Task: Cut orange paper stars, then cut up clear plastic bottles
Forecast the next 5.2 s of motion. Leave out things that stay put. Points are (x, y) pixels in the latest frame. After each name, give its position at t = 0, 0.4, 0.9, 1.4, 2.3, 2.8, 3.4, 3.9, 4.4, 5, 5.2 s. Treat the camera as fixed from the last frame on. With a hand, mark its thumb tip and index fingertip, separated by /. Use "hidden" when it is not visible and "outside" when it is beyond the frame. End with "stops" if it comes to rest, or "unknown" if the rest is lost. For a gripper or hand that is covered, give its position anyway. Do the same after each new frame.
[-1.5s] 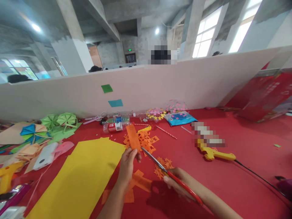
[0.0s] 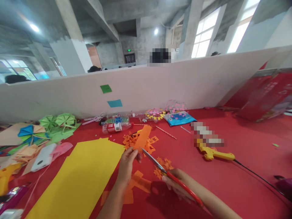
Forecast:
orange paper strip: (142, 139) (144, 140) (144, 140) (144, 140) (145, 140) (145, 141) (140, 139) (137, 139) (136, 139) (136, 141) (139, 139)
right hand: (158, 175)/(171, 187) (159, 179)/(170, 190) (160, 181)/(168, 194) (160, 180)/(168, 193) (159, 177)/(171, 190) (159, 178)/(172, 190) (159, 180)/(170, 192) (160, 177)/(168, 193) (160, 178)/(168, 193) (157, 176)/(168, 192) (156, 178)/(169, 190)

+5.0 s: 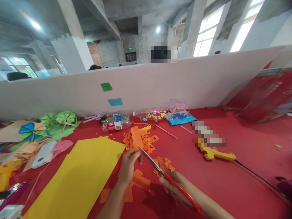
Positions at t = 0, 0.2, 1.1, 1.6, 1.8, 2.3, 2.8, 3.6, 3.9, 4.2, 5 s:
orange paper strip: (136, 139) (139, 138) (149, 145) (150, 147) (150, 147) (151, 148) (152, 152) (152, 154) (152, 155) (152, 154) (147, 147)
left hand: (139, 151)/(141, 157) (138, 151)/(139, 158) (135, 149)/(135, 154) (136, 150)/(135, 154) (136, 150)/(135, 155) (137, 149)/(136, 155) (137, 149)/(137, 156) (138, 150)/(138, 157) (138, 150)/(138, 157) (138, 150)/(138, 157) (137, 150)/(137, 154)
right hand: (156, 175)/(168, 191) (156, 176)/(169, 189) (159, 181)/(168, 193) (159, 180)/(169, 193) (159, 180)/(169, 193) (156, 177)/(169, 191) (159, 178)/(168, 193) stops

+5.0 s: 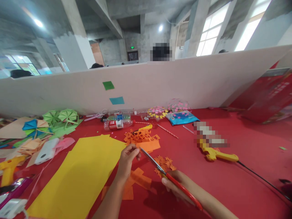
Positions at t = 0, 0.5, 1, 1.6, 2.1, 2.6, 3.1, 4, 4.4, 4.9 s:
orange paper strip: (148, 146) (150, 142) (147, 143) (143, 147) (141, 151) (145, 145) (142, 143) (146, 145) (148, 144) (139, 153)
left hand: (138, 149)/(138, 153) (141, 150)/(141, 155) (140, 151)/(140, 155) (138, 149)/(138, 153) (136, 149)/(137, 152) (136, 151)/(136, 152) (137, 152)/(138, 154) (142, 151)/(142, 155) (143, 151)/(145, 154) (137, 150)/(136, 156)

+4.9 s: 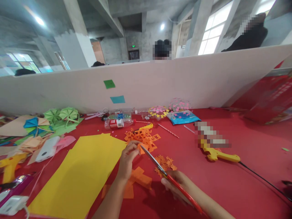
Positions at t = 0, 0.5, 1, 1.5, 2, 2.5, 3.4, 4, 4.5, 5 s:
red-handled scissors: (166, 174) (168, 174) (170, 169) (173, 169) (173, 163) (172, 165) (165, 175) stops
orange paper strip: (140, 152) (130, 173) (148, 169) (167, 194) (154, 209) stops
small orange paper star: hidden hidden hidden hidden (162, 172) (153, 156) (141, 148) stops
left hand: (138, 149)/(137, 155) (131, 150)/(129, 156) (145, 156)/(142, 161) (157, 164)/(157, 169) (160, 170)/(159, 175) (152, 157)/(152, 162) (138, 147)/(139, 152) (140, 149)/(139, 156) stops
right hand: (157, 180)/(169, 189) (162, 180)/(171, 187) (158, 176)/(168, 181) (165, 181)/(173, 183) (163, 172)/(168, 178) (163, 171)/(175, 179) (159, 185)/(173, 189) (158, 182)/(171, 191) stops

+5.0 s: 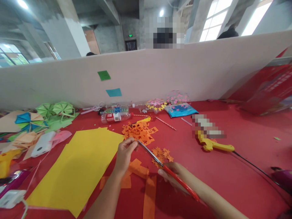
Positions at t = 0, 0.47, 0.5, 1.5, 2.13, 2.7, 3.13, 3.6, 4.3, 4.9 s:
red-handled scissors: (163, 165) (162, 166) (162, 166) (161, 167) (161, 168) (161, 168) (161, 168) (170, 153) (169, 153) (166, 155)
orange paper strip: (150, 197) (150, 197) (150, 197) (150, 197) (150, 197) (150, 197) (150, 197) (150, 197) (152, 202) (153, 185)
small orange paper star: (138, 141) (137, 141) (138, 141) (137, 140) (136, 141) (136, 141) (136, 141) (153, 152) hidden hidden
left hand: (136, 142)/(136, 149) (137, 142)/(136, 149) (137, 142)/(136, 149) (137, 143)/(137, 152) (137, 144)/(138, 152) (137, 144)/(137, 153) (137, 144)/(136, 153) (149, 153)/(151, 157) (155, 184)/(155, 181) (155, 167)/(155, 160)
right hand: (155, 173)/(168, 181) (155, 173)/(169, 180) (155, 173)/(170, 180) (157, 171)/(165, 183) (154, 170)/(164, 184) (153, 173)/(164, 182) (151, 174)/(164, 180) (161, 153)/(171, 166) (160, 153)/(169, 164) (157, 159)/(166, 166)

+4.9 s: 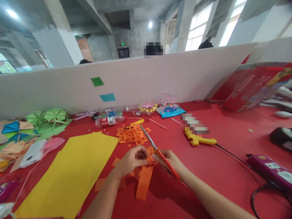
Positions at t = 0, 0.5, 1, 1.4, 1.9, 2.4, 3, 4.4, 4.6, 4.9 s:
red-handled scissors: (157, 151) (154, 155) (163, 147) (155, 159) (154, 161) (155, 162) (155, 162) stops
orange paper strip: (145, 179) (144, 164) (145, 161) (125, 137) (126, 139) (128, 142) (127, 141) (134, 147) (138, 149) (138, 148)
left hand: (147, 164)/(147, 158) (146, 151)/(141, 147) (151, 154)/(149, 155) (129, 138)/(129, 141) (129, 139)/(130, 143) (130, 140)/(132, 143) (131, 140)/(132, 143) (130, 141)/(131, 146) (132, 142)/(133, 147) (133, 143)/(134, 147)
right hand: (149, 156)/(158, 162) (147, 164)/(156, 166) (154, 151)/(160, 159) (148, 167)/(162, 169) (148, 169)/(160, 172) (146, 166)/(156, 175) (146, 167)/(158, 175) (147, 167)/(155, 177) stops

